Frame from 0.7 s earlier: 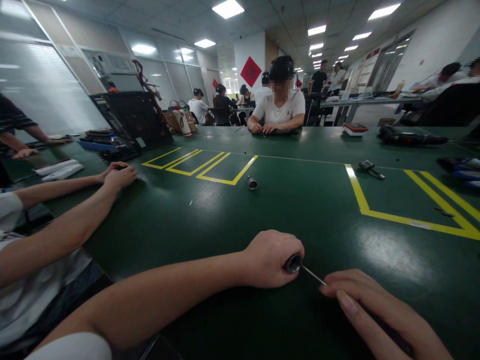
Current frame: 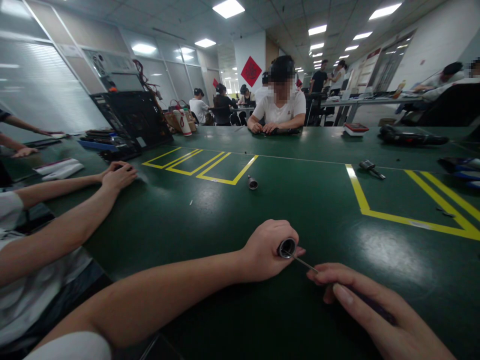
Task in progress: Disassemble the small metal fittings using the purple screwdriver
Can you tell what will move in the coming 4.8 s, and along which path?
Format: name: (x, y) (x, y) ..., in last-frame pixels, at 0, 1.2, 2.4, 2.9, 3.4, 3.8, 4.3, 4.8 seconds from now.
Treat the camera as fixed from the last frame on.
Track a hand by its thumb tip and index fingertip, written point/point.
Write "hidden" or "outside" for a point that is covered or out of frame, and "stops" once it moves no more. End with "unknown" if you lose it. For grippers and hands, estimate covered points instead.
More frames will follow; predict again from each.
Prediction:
purple screwdriver: (345, 289) (361, 292) (332, 211) (327, 217) (332, 218) stops
cylindrical metal fitting: (287, 248) (284, 242) (289, 214) stops
left hand: (305, 254)/(293, 252) (307, 252)/(291, 245) (299, 230)/(297, 217) stops
right hand: (333, 291)/(315, 280) (354, 291)/(335, 279) (328, 191)/(326, 211) (313, 201)/(311, 221) (321, 201)/(320, 222) (315, 203)/(313, 223) (318, 203)/(316, 223) (319, 203)/(318, 224)

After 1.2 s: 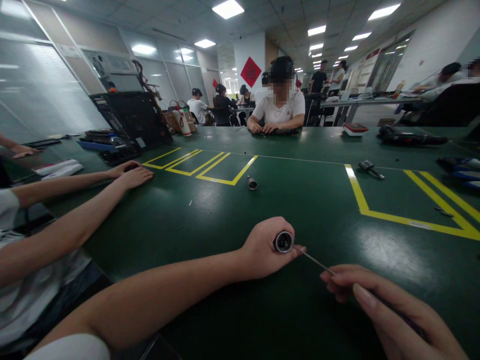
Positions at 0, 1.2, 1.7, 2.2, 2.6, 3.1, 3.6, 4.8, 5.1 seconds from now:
purple screwdriver: (360, 292) (331, 211) (326, 217) (331, 218) (328, 218) (330, 219) (330, 220) (336, 222) (332, 222)
cylindrical metal fitting: (283, 242) (289, 215) stops
left hand: (306, 252)/(290, 245) (298, 230)/(296, 217) stops
right hand: (354, 291)/(334, 279) (327, 192)/(325, 211) (312, 201)/(310, 221) (320, 201)/(319, 222) (314, 204)/(313, 223) (317, 203)/(316, 224) (318, 203)/(317, 224) (323, 204)/(326, 227) (320, 205)/(323, 228)

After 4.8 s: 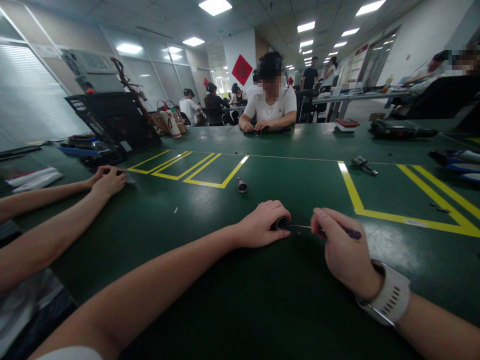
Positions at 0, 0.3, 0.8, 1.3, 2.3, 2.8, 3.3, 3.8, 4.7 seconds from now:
purple screwdriver: (329, 230) (324, 230) (330, 233) (324, 231) (330, 231) (333, 229) (325, 213) (280, 211) (342, 198)
cylindrical metal fitting: (281, 223) (281, 223) (280, 223) (281, 224) (280, 223) (280, 223) (274, 217) (269, 224) (335, 195)
left hand: (290, 235)/(289, 226) (289, 235)/(289, 226) (289, 235)/(289, 226) (290, 235)/(290, 227) (290, 235)/(289, 226) (289, 235)/(289, 226) (287, 224)/(290, 198) (271, 202)/(271, 188) (275, 205)/(276, 194)
right hand: (315, 210)/(318, 236) (311, 210)/(315, 236) (317, 212)/(323, 239) (311, 212)/(312, 236) (314, 211)/(317, 236) (321, 209)/(322, 233) (313, 208)/(308, 212) (267, 231)/(270, 217) (334, 200)/(337, 193)

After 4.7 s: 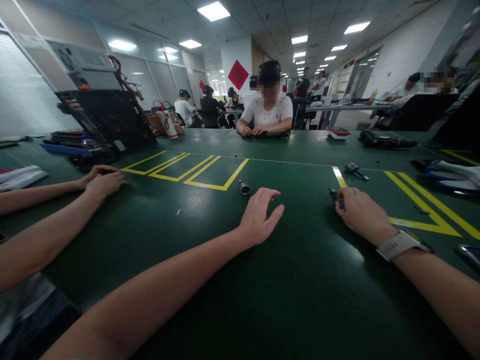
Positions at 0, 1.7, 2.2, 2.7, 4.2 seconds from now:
purple screwdriver: (340, 201) hidden hidden hidden (382, 194)
cylindrical metal fitting: (336, 197) (359, 199) stops
metal fitting with side stem: (355, 171) (355, 171) (360, 175) (365, 179) (405, 214)
left hand: (281, 206)/(282, 196) (285, 207)/(285, 200) (288, 209)/(287, 201) (289, 211)/(288, 203) (291, 217)/(291, 207)

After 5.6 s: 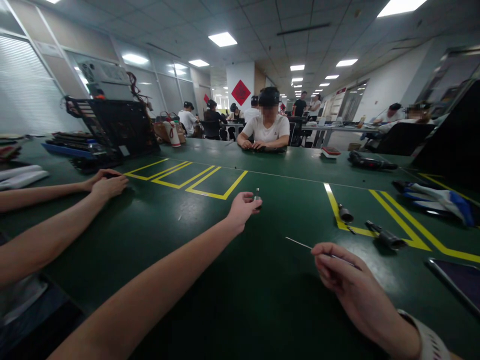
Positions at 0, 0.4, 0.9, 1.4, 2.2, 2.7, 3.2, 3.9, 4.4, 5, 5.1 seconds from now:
purple screwdriver: (330, 257) (334, 275) (331, 268) (329, 278) (351, 285) (346, 269) (345, 268) (354, 249) (354, 250) (360, 249) (358, 252)
cylindrical metal fitting: (257, 198) (277, 226) (303, 256) (303, 269) (283, 243) (289, 256) (290, 256) (307, 257) (305, 255) (296, 235) (294, 232)
left hand: (260, 202)/(257, 197) (277, 222)/(279, 219) (320, 270)/(303, 249) (294, 271)/(312, 252) (298, 254)/(291, 247) (291, 262)/(292, 258) (289, 262)/(292, 257) (301, 258)/(311, 257) (297, 254)/(307, 254) (303, 249)/(303, 239) (308, 247)/(301, 237)
right hand: (320, 253)/(313, 255) (327, 275)/(312, 277) (310, 278)/(308, 259) (308, 276)/(304, 264) (342, 280)/(336, 297) (332, 256)/(334, 285) (331, 250)/(333, 276) (340, 232)/(341, 250) (342, 232)/(346, 250) (347, 238)/(345, 246) (344, 244)/(340, 245)

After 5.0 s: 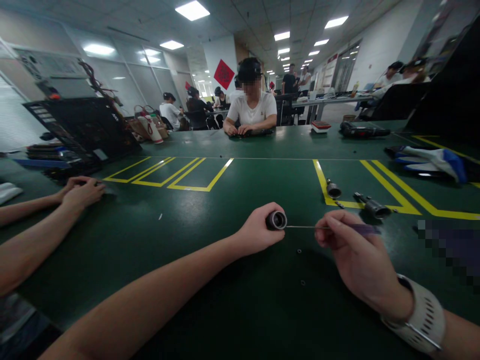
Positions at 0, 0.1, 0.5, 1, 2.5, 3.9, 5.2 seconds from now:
purple screwdriver: (337, 229) (336, 232) (326, 235) (308, 228) (306, 230) (330, 222) (297, 227)
cylindrical metal fitting: (276, 220) (274, 218) (272, 217) (270, 217) (272, 222) hidden (255, 208)
left hand: (284, 234)/(284, 224) (289, 232)/(282, 222) (280, 225)/(278, 222) (275, 228)/(276, 223) (272, 232)/(276, 228) (284, 234)/(280, 237) (272, 216)/(266, 200)
right hand: (324, 218)/(323, 227) (321, 226)/(317, 227) (313, 233)/(303, 229) (310, 222)/(301, 223) (309, 222)/(302, 223) (316, 217)/(311, 213) (291, 233)/(285, 230)

